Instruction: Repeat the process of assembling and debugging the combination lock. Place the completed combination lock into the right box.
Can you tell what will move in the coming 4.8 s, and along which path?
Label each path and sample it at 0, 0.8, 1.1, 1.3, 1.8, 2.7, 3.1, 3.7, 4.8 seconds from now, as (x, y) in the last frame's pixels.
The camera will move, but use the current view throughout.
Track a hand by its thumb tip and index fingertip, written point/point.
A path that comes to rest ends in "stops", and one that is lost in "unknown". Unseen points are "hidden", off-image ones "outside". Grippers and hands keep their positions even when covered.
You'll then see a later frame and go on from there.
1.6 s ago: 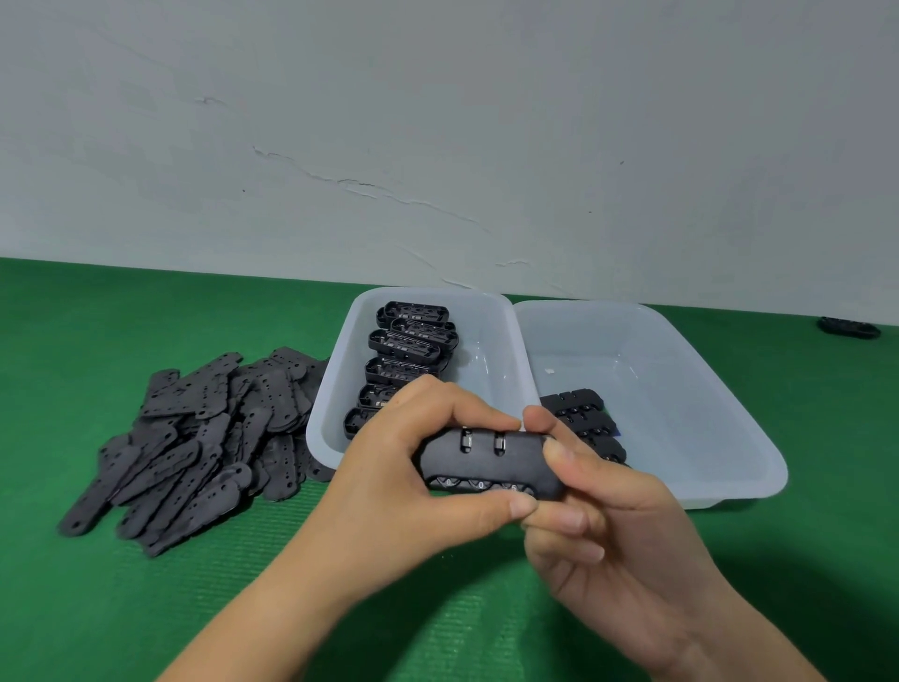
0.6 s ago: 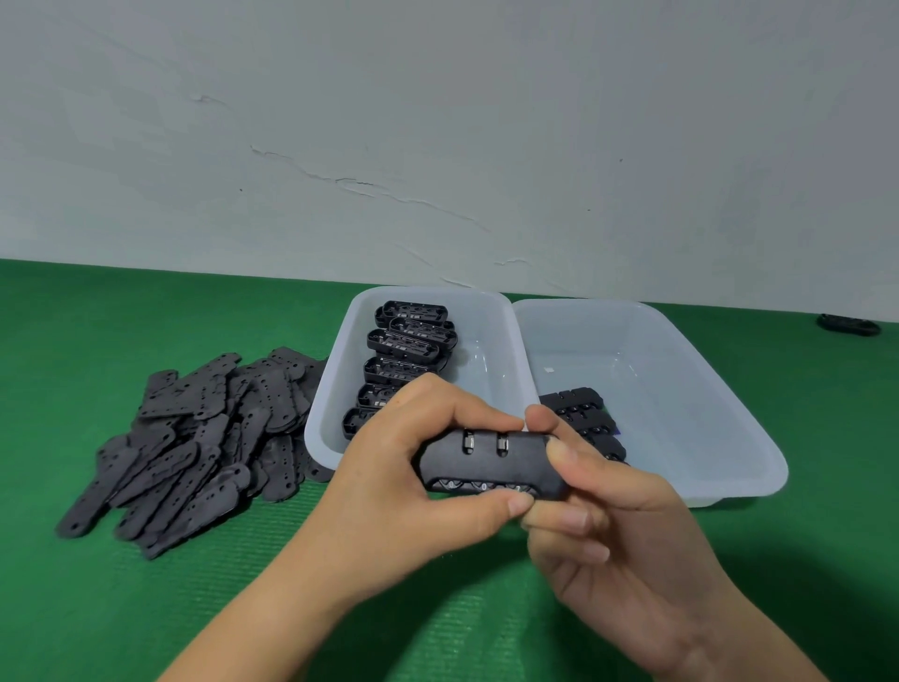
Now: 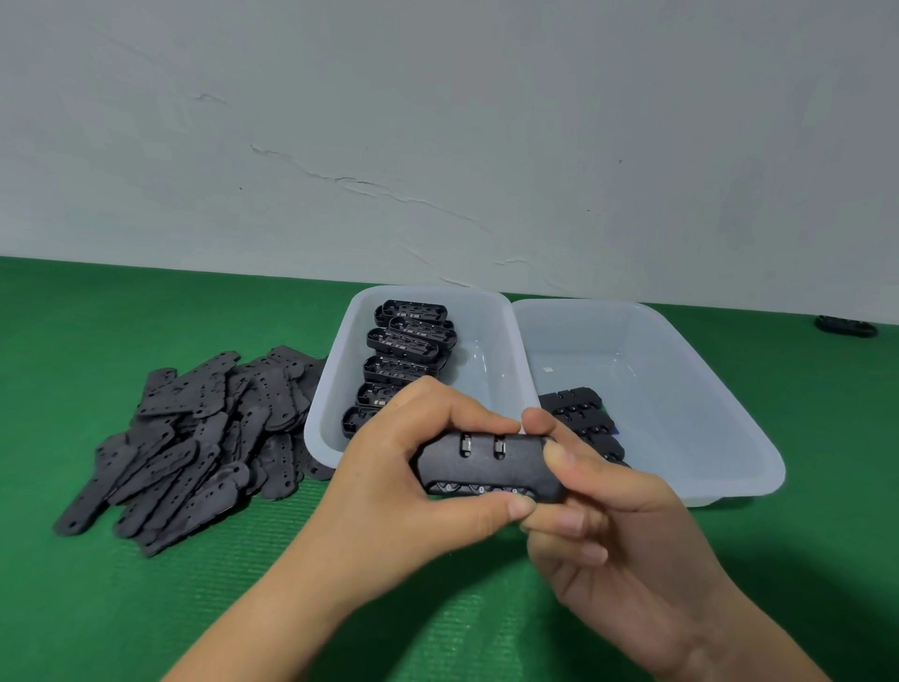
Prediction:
assembled black combination lock: (487, 467) (490, 465) (474, 473) (472, 469) (574, 346) (562, 368) (558, 378) stops
black combination lock body: hidden hidden hidden hidden (391, 451) (391, 451) (391, 451) (387, 447) (450, 467)
left hand: (537, 511)/(524, 436) (533, 512)/(524, 419) (436, 433)/(444, 457) (432, 431)/(445, 440) (334, 425)/(350, 425) (286, 428)/(305, 440) (288, 427)/(306, 441) (289, 427)/(307, 441) (432, 511)/(406, 425)
right hand: (581, 485)/(532, 426) (579, 485)/(535, 429) (526, 467)/(488, 437) (499, 472)/(479, 452) (593, 334)/(579, 328) (465, 364)/(482, 375) (421, 439)/(450, 445) (437, 424)/(445, 431) (477, 552)/(462, 445)

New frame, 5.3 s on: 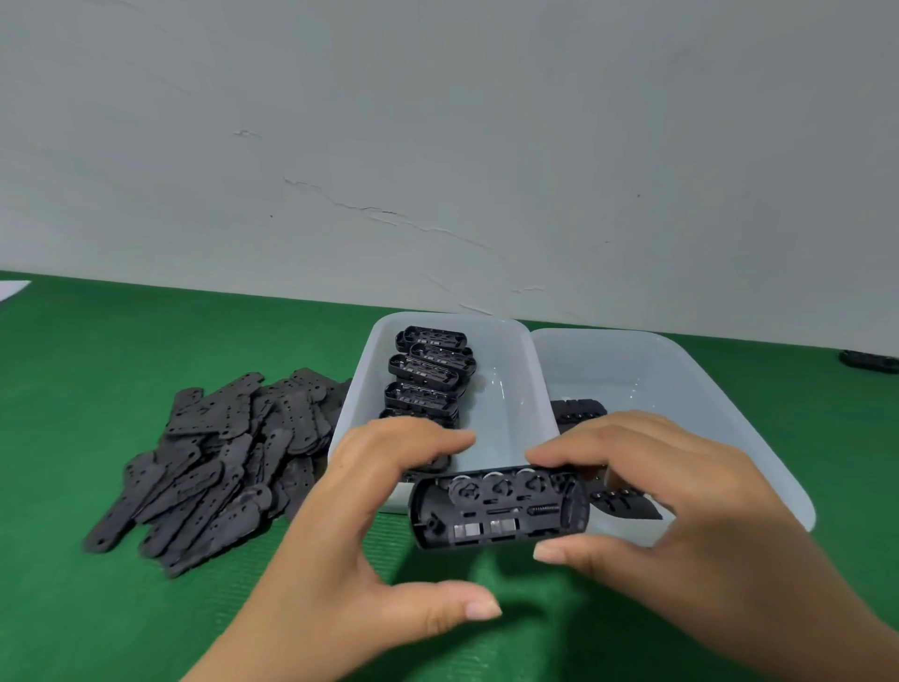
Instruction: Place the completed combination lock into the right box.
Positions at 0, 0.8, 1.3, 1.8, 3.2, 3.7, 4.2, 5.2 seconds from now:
black combination lock body: (499, 508) hidden hidden hidden hidden hidden hidden (479, 525)

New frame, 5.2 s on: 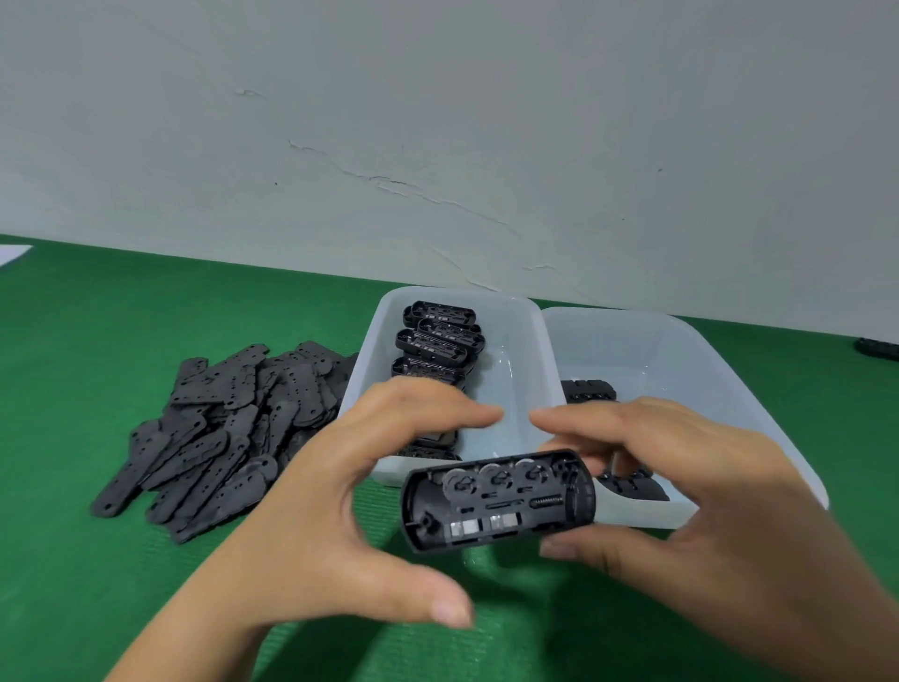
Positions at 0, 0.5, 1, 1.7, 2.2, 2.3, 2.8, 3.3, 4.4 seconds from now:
black combination lock body: (499, 501) (506, 579) (505, 581) (505, 581) (505, 581) (504, 582) (502, 580) (500, 581) (503, 559)
flat black cover plate: (281, 419) (281, 419) (274, 403) (487, 482) (508, 524) (515, 551) (499, 577) (499, 577) (497, 558)
left hand: (486, 572)/(502, 412) (287, 469)/(264, 442) (260, 416)/(256, 426) (479, 510)/(459, 418) (513, 614)/(504, 494) (506, 634)/(507, 514) (486, 612)/(495, 516) (487, 617)/(489, 551) (497, 572)/(471, 574)
right hand: (548, 577)/(515, 415) (513, 609)/(505, 535) (513, 588)/(495, 521) (524, 503)/(528, 437) (560, 515)/(559, 520) (553, 535)/(559, 541) (519, 560)/(529, 569) (515, 564)/(527, 579) (494, 588)/(510, 566)

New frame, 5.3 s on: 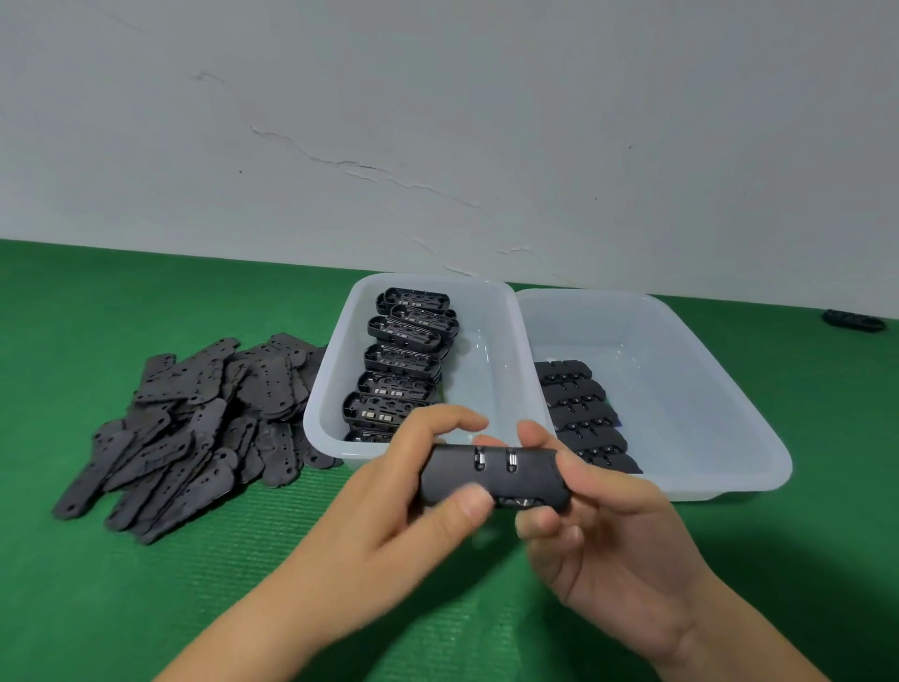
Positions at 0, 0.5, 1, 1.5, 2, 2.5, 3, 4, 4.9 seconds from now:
black combination lock body: (494, 477) (518, 479) (512, 481) (508, 485) (503, 479) (503, 479) (502, 479) (491, 475) (493, 470)
left hand: (501, 498)/(498, 421) (509, 512)/(532, 417) (510, 520)/(534, 447) (508, 523)/(531, 448) (507, 516)/(525, 444) (504, 518)/(528, 445) (513, 535)/(525, 439) (520, 532)/(515, 436) (519, 509)/(518, 431)
right hand: (572, 484)/(519, 438) (659, 514)/(579, 423) (669, 525)/(584, 428) (668, 531)/(582, 429) (647, 511)/(570, 421) (654, 516)/(574, 423) (657, 518)/(576, 427) (635, 513)/(558, 422) (636, 504)/(564, 423)

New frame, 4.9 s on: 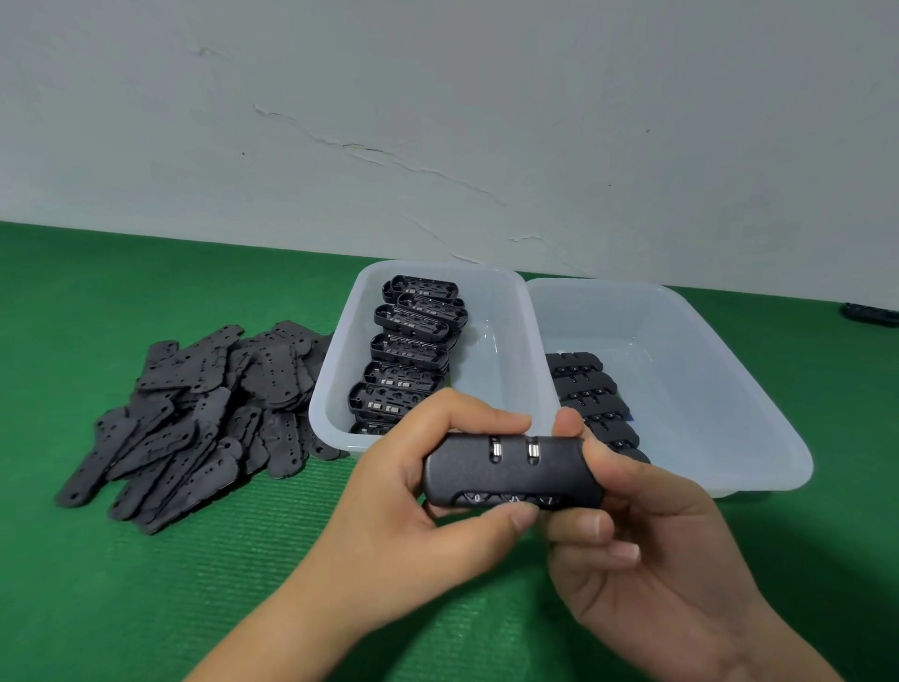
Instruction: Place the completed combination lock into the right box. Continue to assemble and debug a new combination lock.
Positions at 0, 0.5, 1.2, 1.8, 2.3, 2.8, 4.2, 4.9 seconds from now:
black combination lock body: (513, 471) (513, 472) (506, 471) (503, 473) (503, 472) (500, 474) (675, 304) (576, 366)
left hand: (537, 511)/(537, 429) (526, 521)/(537, 430) (550, 515)/(521, 433) (555, 520)/(521, 433) (544, 518)/(517, 434) (548, 523)/(512, 434) (445, 492)/(410, 525) (447, 487)/(411, 519)
right hand: (674, 514)/(588, 422) (680, 521)/(585, 418) (663, 517)/(575, 420) (673, 529)/(581, 426) (658, 513)/(576, 424) (661, 519)/(575, 425) (709, 298)/(707, 278) (588, 356)/(591, 361)

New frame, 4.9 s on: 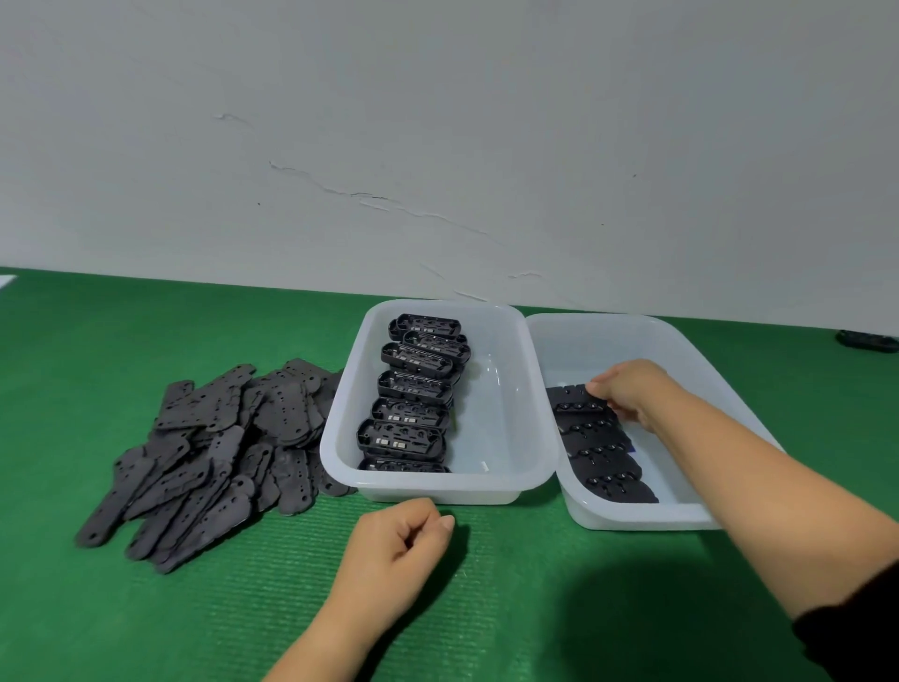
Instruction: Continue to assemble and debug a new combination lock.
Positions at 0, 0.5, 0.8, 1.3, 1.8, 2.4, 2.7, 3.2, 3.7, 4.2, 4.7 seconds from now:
black combination lock body: (402, 440) (402, 440) (395, 440) (401, 442) (437, 515) (445, 600) (457, 617) (479, 617) (486, 618) (508, 583) (495, 561)
flat black cover plate: hidden hidden hidden hidden hidden hidden hidden hidden hidden (329, 542) (327, 519)
left hand: (453, 523)/(419, 555) (450, 525)/(417, 560) (452, 523)/(419, 560) (456, 524)/(419, 563) (385, 493)/(369, 457) (441, 609)/(442, 578) (449, 622)/(449, 591) (282, 452)/(281, 447) (298, 450)/(293, 444) (344, 579)/(333, 585) (496, 628)/(470, 510)
right hand: (588, 388)/(592, 393) (420, 437)/(438, 420) (406, 460)/(418, 444) (431, 432)/(428, 444) (469, 529)/(490, 523) (455, 620)/(455, 549) (447, 658)/(441, 586) (488, 663)/(458, 560) (474, 644)/(462, 560) (496, 616)/(487, 543) (496, 624)/(482, 517)

